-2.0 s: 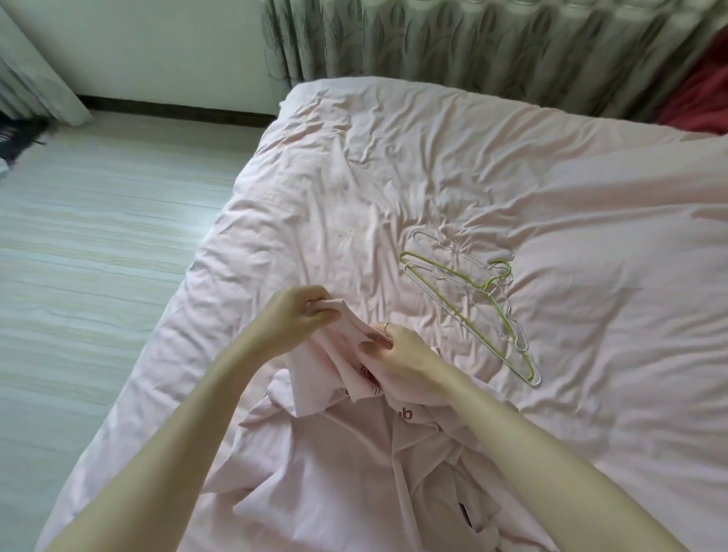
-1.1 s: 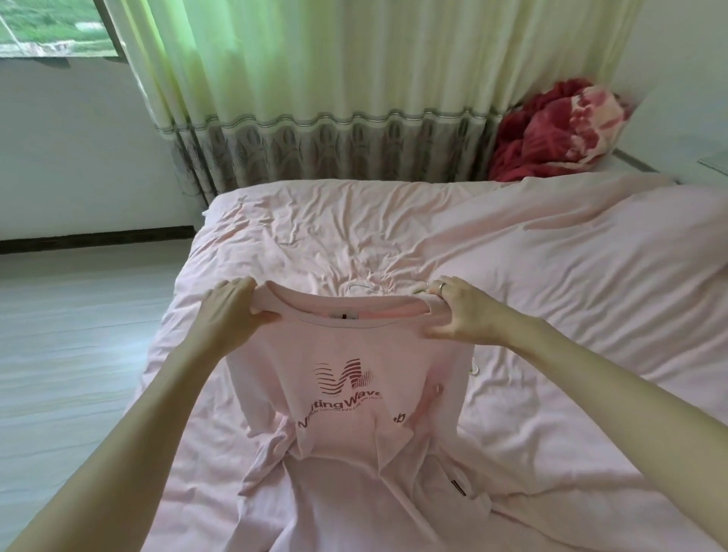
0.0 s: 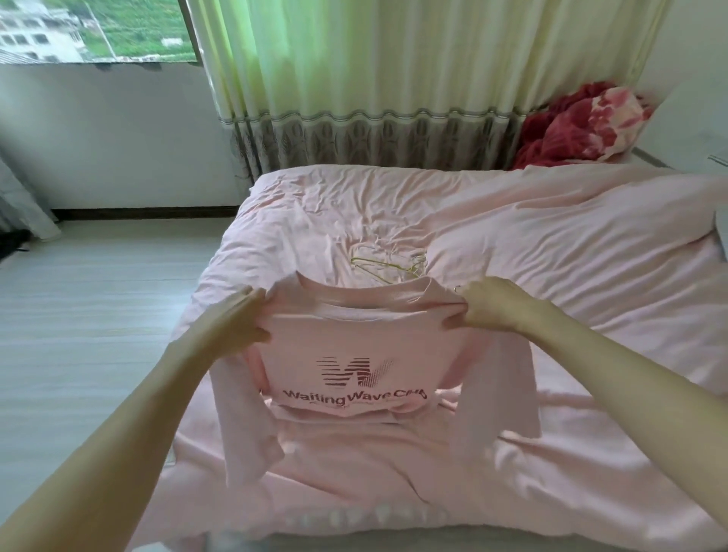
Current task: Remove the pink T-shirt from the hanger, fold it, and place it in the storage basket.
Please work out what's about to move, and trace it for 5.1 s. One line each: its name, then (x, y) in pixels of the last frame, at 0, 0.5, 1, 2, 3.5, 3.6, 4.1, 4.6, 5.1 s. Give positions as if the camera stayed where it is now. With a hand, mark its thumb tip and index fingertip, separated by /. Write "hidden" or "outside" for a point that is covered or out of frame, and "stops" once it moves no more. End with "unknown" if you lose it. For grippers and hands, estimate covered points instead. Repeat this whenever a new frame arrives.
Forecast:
pink printed T-shirt: (355, 404) (357, 387) (376, 447) (351, 332) (354, 367) (358, 368) (352, 368) (343, 355) (336, 354)
left hand: (268, 337)/(267, 295) (229, 309)/(243, 307) (215, 204)/(227, 207) (283, 244)/(285, 241) (255, 324)/(259, 334) (261, 330)/(264, 340) (260, 323)/(260, 325) (235, 309)/(234, 313) (241, 327)/(248, 324)
right hand: (440, 321)/(459, 309) (464, 282)/(467, 297) (510, 193)/(513, 206) (407, 238)/(407, 240) (332, 311)/(335, 308) (318, 326)/(319, 322) (310, 346)/(312, 335) (309, 341)/(312, 336) (281, 336)/(292, 322)

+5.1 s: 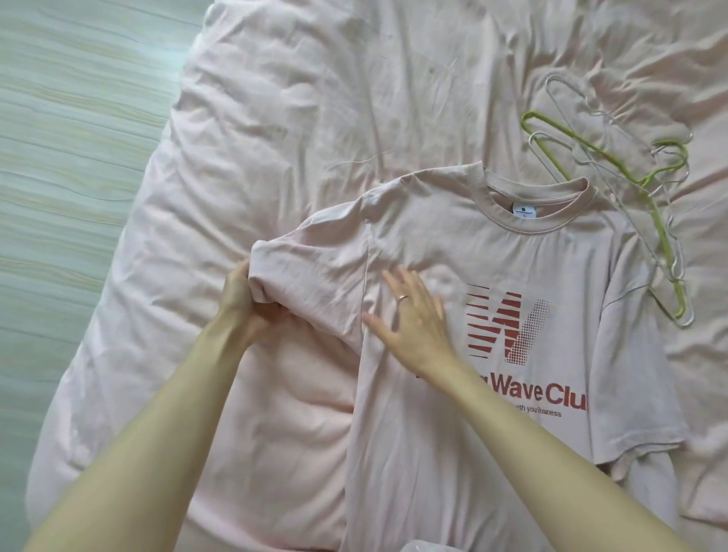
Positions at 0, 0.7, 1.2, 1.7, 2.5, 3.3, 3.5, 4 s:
pink printed T-shirt: (489, 421) (482, 423) (481, 426) (486, 430) (485, 434) (480, 425) (475, 427) (479, 422)
left hand: (277, 254)/(295, 266) (229, 253)/(251, 281) (270, 289)/(267, 279) (279, 342)/(273, 352) (274, 375)/(281, 366) (231, 236)/(236, 251) (208, 212)/(208, 222) (188, 242)/(186, 225)
right hand: (362, 311)/(384, 265) (329, 337)/(345, 282) (334, 341)/(339, 298) (328, 344)/(336, 303) (329, 350)/(337, 322) (288, 361)/(272, 353) (270, 336)/(262, 345) (247, 365)/(264, 365)

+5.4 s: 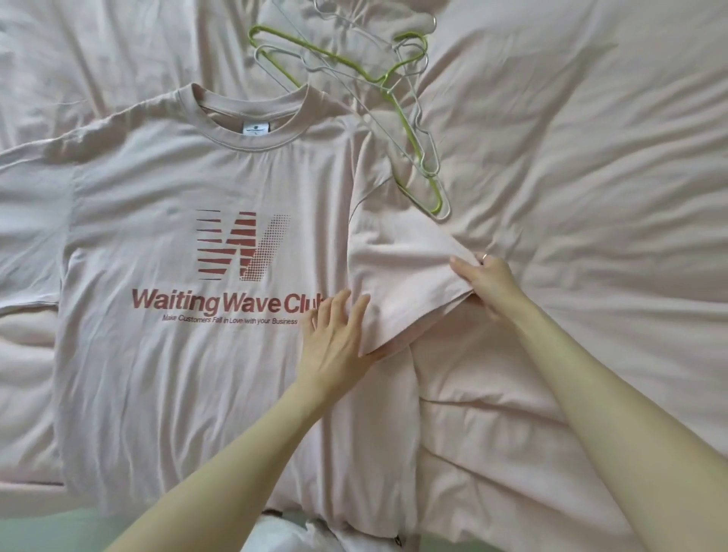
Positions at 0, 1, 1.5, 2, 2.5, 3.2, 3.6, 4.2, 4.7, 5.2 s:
pink printed T-shirt: (233, 339) (247, 338) (259, 332) (262, 334) (262, 336) (238, 341) (228, 351) (227, 397) (233, 396) (233, 416)
left hand: (383, 357)/(362, 303) (462, 298)/(477, 289) (477, 300)/(486, 303) (505, 301)/(508, 304) (512, 302)/(514, 311) (376, 380)/(390, 377) (311, 475)/(328, 469) (314, 533)/(332, 514) outside/(349, 531) outside/(361, 521)
right hand: (447, 261)/(447, 263) (549, 185)/(545, 199) (538, 205)/(537, 226) (552, 174)/(558, 179) (550, 168)/(550, 174) (429, 390)/(429, 391) (395, 447)/(400, 446) (434, 486)/(427, 487) (421, 511)/(421, 526) (404, 529)/outside

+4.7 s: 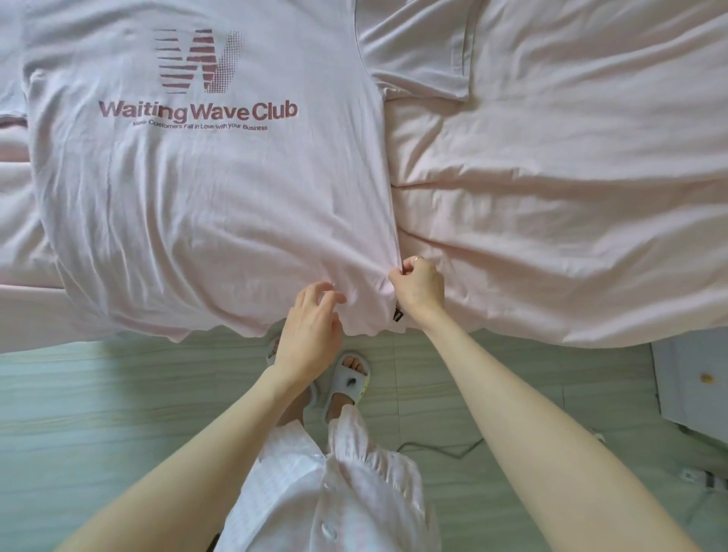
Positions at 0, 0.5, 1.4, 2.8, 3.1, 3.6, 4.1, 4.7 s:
left hand: (325, 317)/(336, 301) (331, 325)/(346, 287) (346, 349)/(370, 322) (81, 303)/(77, 288) (87, 300)/(94, 296) (53, 323)/(68, 318) (105, 348)/(116, 349) (110, 369)/(104, 366)
right hand: (400, 274)/(399, 280) (383, 268)/(414, 291) (416, 307)/(424, 322) (229, 305)/(237, 266) (223, 316)/(231, 276) (225, 315)/(232, 275) (261, 305)/(279, 288) (391, 312)/(416, 314)

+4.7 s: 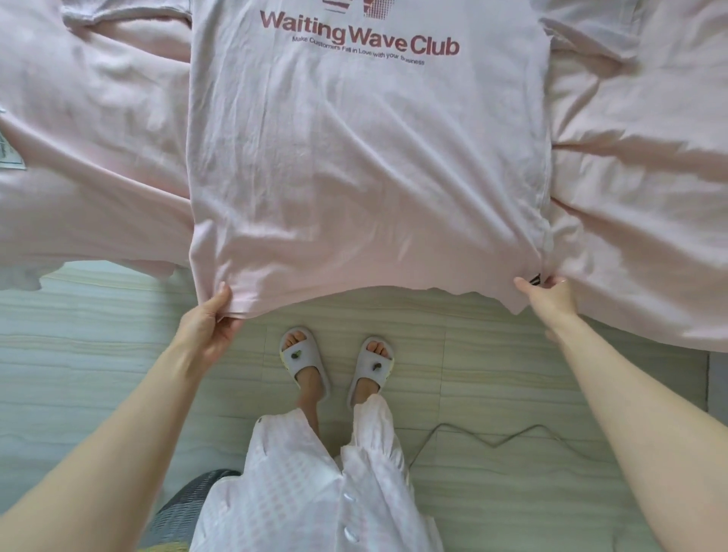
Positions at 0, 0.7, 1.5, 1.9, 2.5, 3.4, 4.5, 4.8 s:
pink printed T-shirt: (362, 82) (366, 97) (364, 88) (364, 88) (359, 75) (377, 91) (363, 72) (377, 102)
left hand: (233, 287)/(237, 280) (185, 323)/(181, 298) (193, 238)/(191, 227) (120, 63)/(117, 70) (77, 1)/outside outside (215, 11)/(222, 22) (226, 20)/(224, 34)
right hand: (512, 277)/(532, 285) (561, 299)/(562, 316) (490, 214)/(496, 205) (339, 45)/(350, 44) (182, 16)/(190, 3) outside outside outside

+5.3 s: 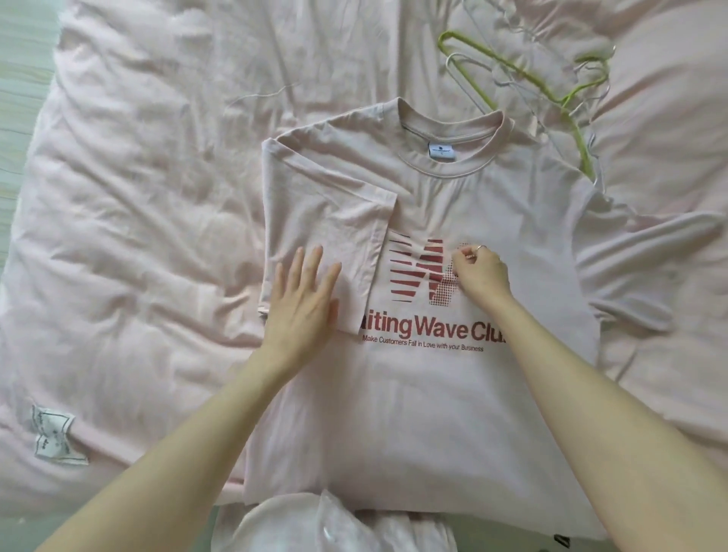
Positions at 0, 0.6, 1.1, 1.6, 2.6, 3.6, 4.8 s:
pink printed T-shirt: (421, 355) (390, 356) (415, 356) (419, 359) (422, 357) (412, 337) (434, 376)
left hand: (328, 302)/(330, 268) (506, 325)/(504, 286) (506, 275)/(512, 270) (470, 253)/(450, 235) (570, 195)/(555, 174) (422, 396)/(423, 373) outside
right hand: (458, 252)/(453, 255) (642, 312)/(618, 318) (665, 266)/(646, 279) (575, 308)/(567, 306) (563, 321)/(564, 335) (581, 428)/(598, 411) outside

